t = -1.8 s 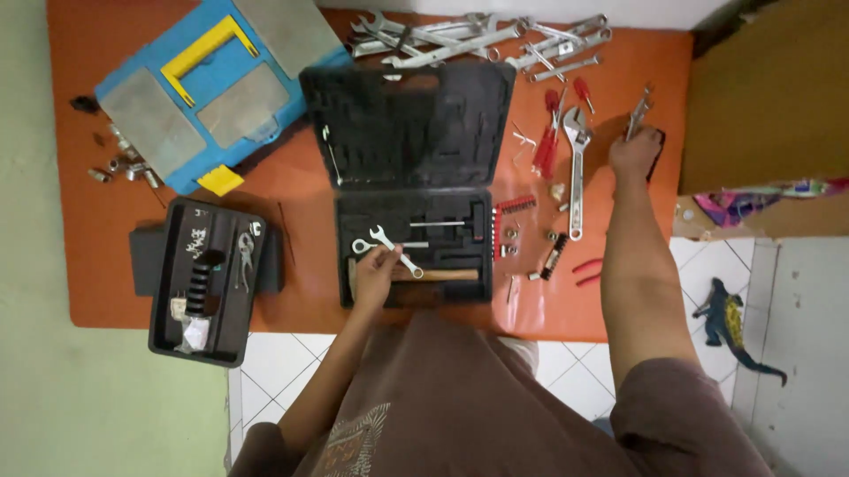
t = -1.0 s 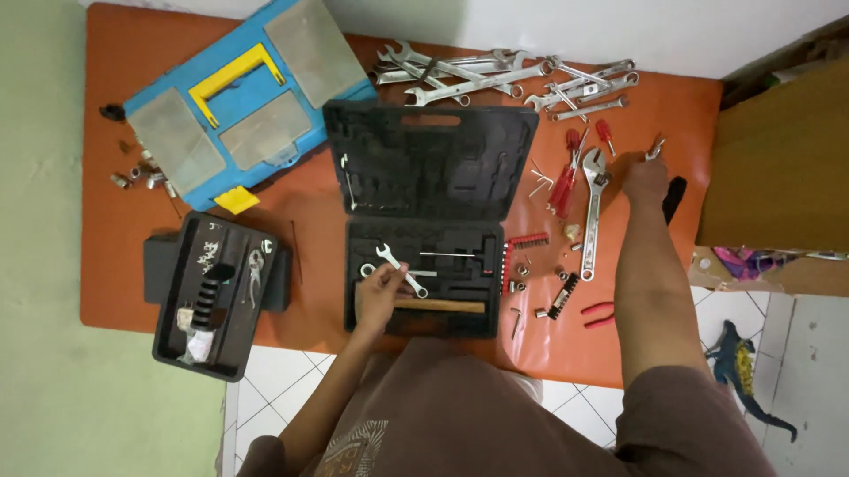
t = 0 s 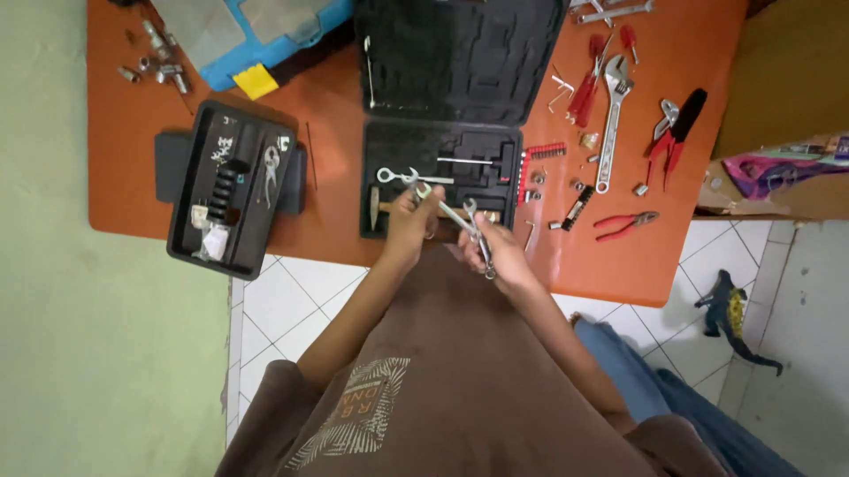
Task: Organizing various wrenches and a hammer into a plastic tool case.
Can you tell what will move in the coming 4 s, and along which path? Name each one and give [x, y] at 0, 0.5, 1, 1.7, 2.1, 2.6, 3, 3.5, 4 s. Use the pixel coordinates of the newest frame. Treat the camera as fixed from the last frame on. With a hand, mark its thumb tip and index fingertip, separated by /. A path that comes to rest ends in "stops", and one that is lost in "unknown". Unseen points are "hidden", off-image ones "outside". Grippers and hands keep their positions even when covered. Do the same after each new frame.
silver combination wrench: [419, 201] [422, 231] [408, 213] [389, 197] [396, 203] [363, 204] [368, 199] [378, 202] [399, 216]
silver combination wrench: [450, 212] [422, 228] [406, 209] [386, 191] [394, 198] [361, 195] [365, 192] [374, 197] [397, 209]
silver combination wrench: [479, 236] [481, 239] [454, 217] [441, 190] [434, 190] [371, 186] [373, 181] [392, 174] [429, 184]
silver combination wrench: [482, 244] [494, 258] [486, 252] [481, 226] [477, 221] [481, 207] [478, 197] [484, 194] [483, 211]
left hand: [440, 189]/[438, 203] [424, 194]/[433, 225] [436, 195]/[431, 204] [417, 177]/[416, 181] [433, 185]/[431, 183] [364, 165]/[369, 186] [359, 166]/[378, 173] [374, 166]/[393, 164] [401, 180]/[422, 174]
right hand: [479, 214]/[460, 242] [490, 239]/[465, 240] [473, 231]/[452, 236] [473, 201]/[461, 227] [468, 193]/[464, 231] [480, 189]/[469, 190] [478, 181]/[467, 182] [484, 177]/[469, 182] [471, 193]/[457, 199]

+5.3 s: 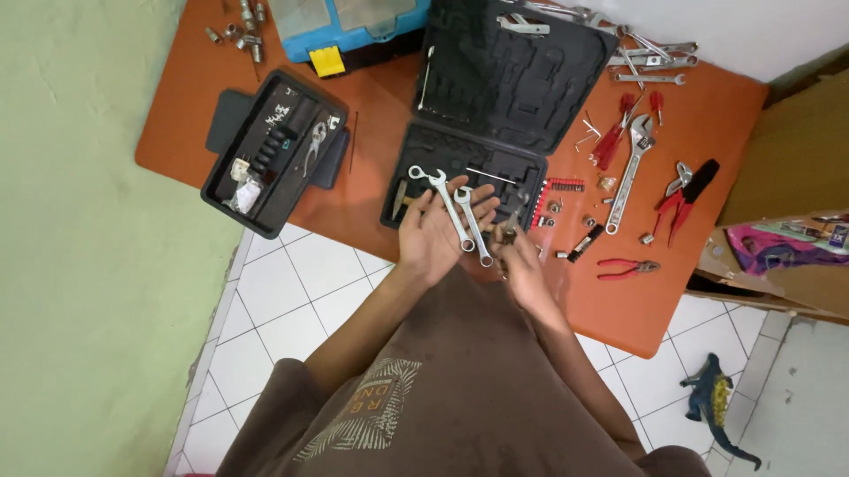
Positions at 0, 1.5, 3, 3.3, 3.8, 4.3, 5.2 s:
silver combination wrench: [452, 212] [441, 215] [433, 202] [427, 194] [427, 190] [437, 199] [436, 204]
silver combination wrench: [474, 227] [479, 228] [470, 196] [463, 191] [463, 189] [472, 200] [473, 205]
silver combination wrench: [508, 235] [511, 231] [519, 205] [512, 202] [505, 202] [517, 207] [509, 204]
silver combination wrench: [505, 249] [507, 259] [506, 242] [502, 236] [501, 229] [510, 239] [510, 238]
left hand: [427, 193]/[463, 178] [478, 214]/[463, 195] [412, 176]/[455, 167] [455, 191]/[448, 163] [462, 185]/[453, 170] [469, 187]/[459, 175] [466, 188]/[461, 182]
right hand: [496, 245]/[496, 240] [518, 236]/[497, 255] [509, 216]/[499, 226] [500, 217]/[493, 222] [510, 208]/[489, 219] [523, 220]/[507, 214] [500, 225]/[504, 208]

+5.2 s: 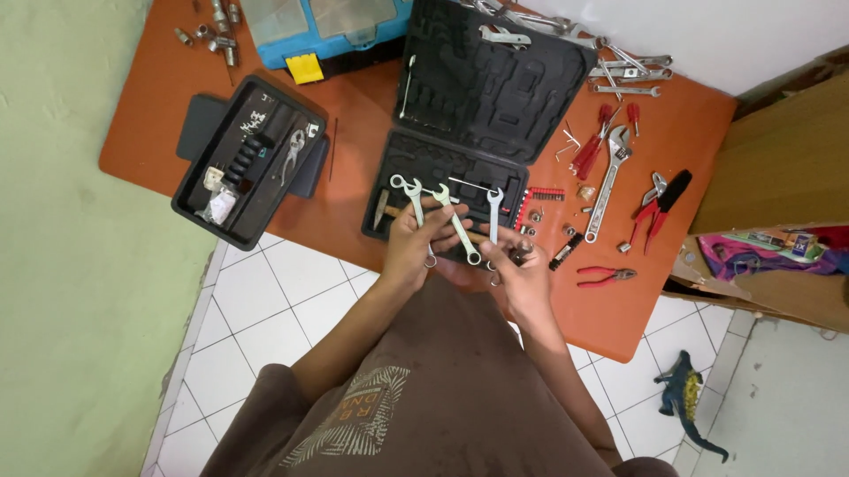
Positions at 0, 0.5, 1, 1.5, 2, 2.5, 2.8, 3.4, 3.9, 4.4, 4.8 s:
silver combination wrench: [421, 223] [427, 224] [421, 205] [398, 137] [414, 87] [424, 85] [424, 91] stops
silver combination wrench: [458, 224] [460, 219] [457, 203] [485, 193] [504, 190] [510, 187] [507, 188] [502, 195] stops
silver combination wrench: [494, 223] [481, 220] [477, 208] [502, 200] [520, 197] [525, 194] [523, 194] [518, 201] stops
silver combination wrench: [495, 257] [480, 257] [476, 239] [497, 230] [513, 226] [518, 222] [516, 223] [511, 229] stops
left hand: [450, 207]/[446, 201] [414, 189]/[453, 195] [418, 185]/[427, 188] [405, 129]/[406, 130] [423, 77]/[419, 83] [429, 82]/[425, 82] [424, 91]/[426, 84] [419, 94]/[422, 89] [419, 103]/[419, 97] [420, 98]/[418, 96] [420, 98]/[401, 85]
right hand: [485, 244]/[488, 226] [473, 230]/[467, 235] [470, 218]/[465, 221] [495, 207]/[490, 210] [512, 203]/[507, 204] [517, 199]/[511, 201] [514, 201]/[510, 203] stops

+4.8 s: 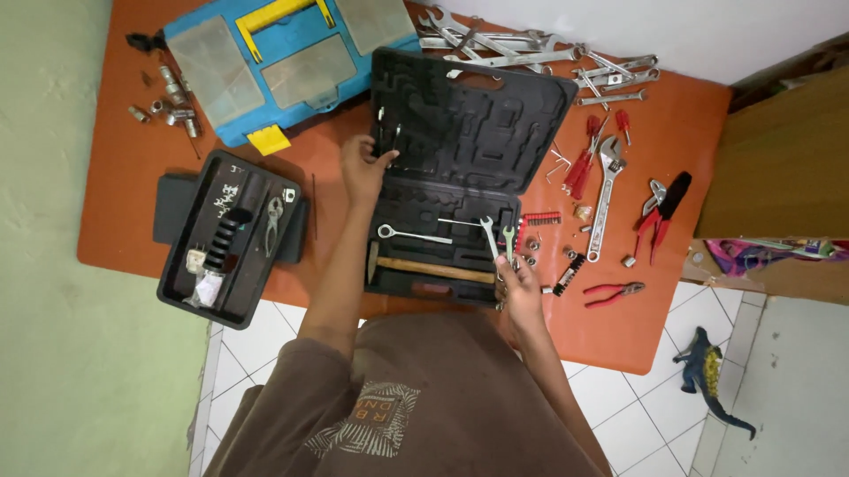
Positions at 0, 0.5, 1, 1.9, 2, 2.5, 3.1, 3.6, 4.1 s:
silver combination wrench: [494, 246] [500, 249] [501, 253] [440, 232] [439, 232] [400, 168] [408, 142] stops
silver combination wrench: [509, 252] [514, 252] [517, 259] [458, 241] [455, 240] [472, 241] [485, 249] stops
silver combination wrench: [507, 282] [511, 283] [510, 287] [464, 256] [462, 256] [479, 254] [490, 261] stops
left hand: [392, 150]/[370, 139] [397, 150]/[375, 140] [399, 152]/[374, 136] [443, 246]/[441, 238] [443, 241]/[439, 234] [400, 174]/[400, 173] [404, 152]/[405, 153] [405, 149]/[371, 132] [407, 152]/[355, 129]
right hand: [502, 258]/[499, 260] [509, 260]/[502, 263] [509, 263]/[504, 267] [453, 247]/[447, 249] [450, 244]/[444, 247] [469, 244]/[461, 245] [480, 254]/[475, 254] [484, 257]/[479, 257] [488, 258]/[476, 254]

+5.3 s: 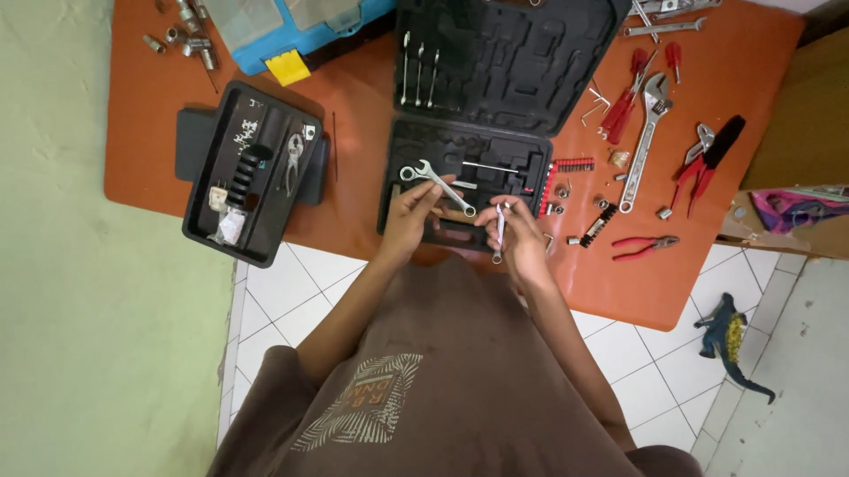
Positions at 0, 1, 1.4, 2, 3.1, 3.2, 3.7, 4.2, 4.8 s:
silver combination wrench: [447, 188] [439, 173] [437, 98] [449, 78] [447, 83] stops
silver combination wrench: [499, 233] [492, 221] [494, 217] [501, 210] [502, 213] [508, 216] [509, 209] [478, 134] [461, 91]
left hand: [440, 187]/[451, 176] [436, 172]/[438, 165] [442, 100]/[439, 97] [451, 82]/[450, 82] [449, 85]/[387, 56] [449, 86]/[386, 54] [450, 96]/[387, 57] [404, 168]/[378, 146] [403, 170]/[381, 149]
right hand: [505, 213]/[494, 200] [491, 207]/[485, 189] [491, 210]/[483, 198] [502, 206]/[493, 196] [499, 209]/[490, 199] [504, 207]/[494, 200] [507, 202]/[503, 190] [481, 129]/[487, 124] [460, 85]/[465, 87]

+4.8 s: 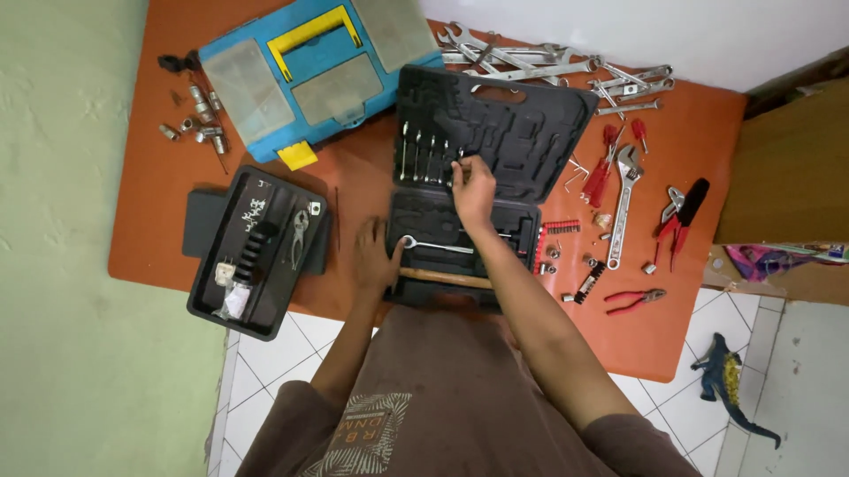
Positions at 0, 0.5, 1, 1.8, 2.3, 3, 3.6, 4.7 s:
right hand: [456, 162]/[462, 164] [451, 172]/[456, 169] [454, 173]/[457, 166] [452, 168]/[456, 168] [456, 176]/[457, 175] [456, 171]/[457, 174] [456, 176]/[473, 187] [502, 289]/[504, 287]

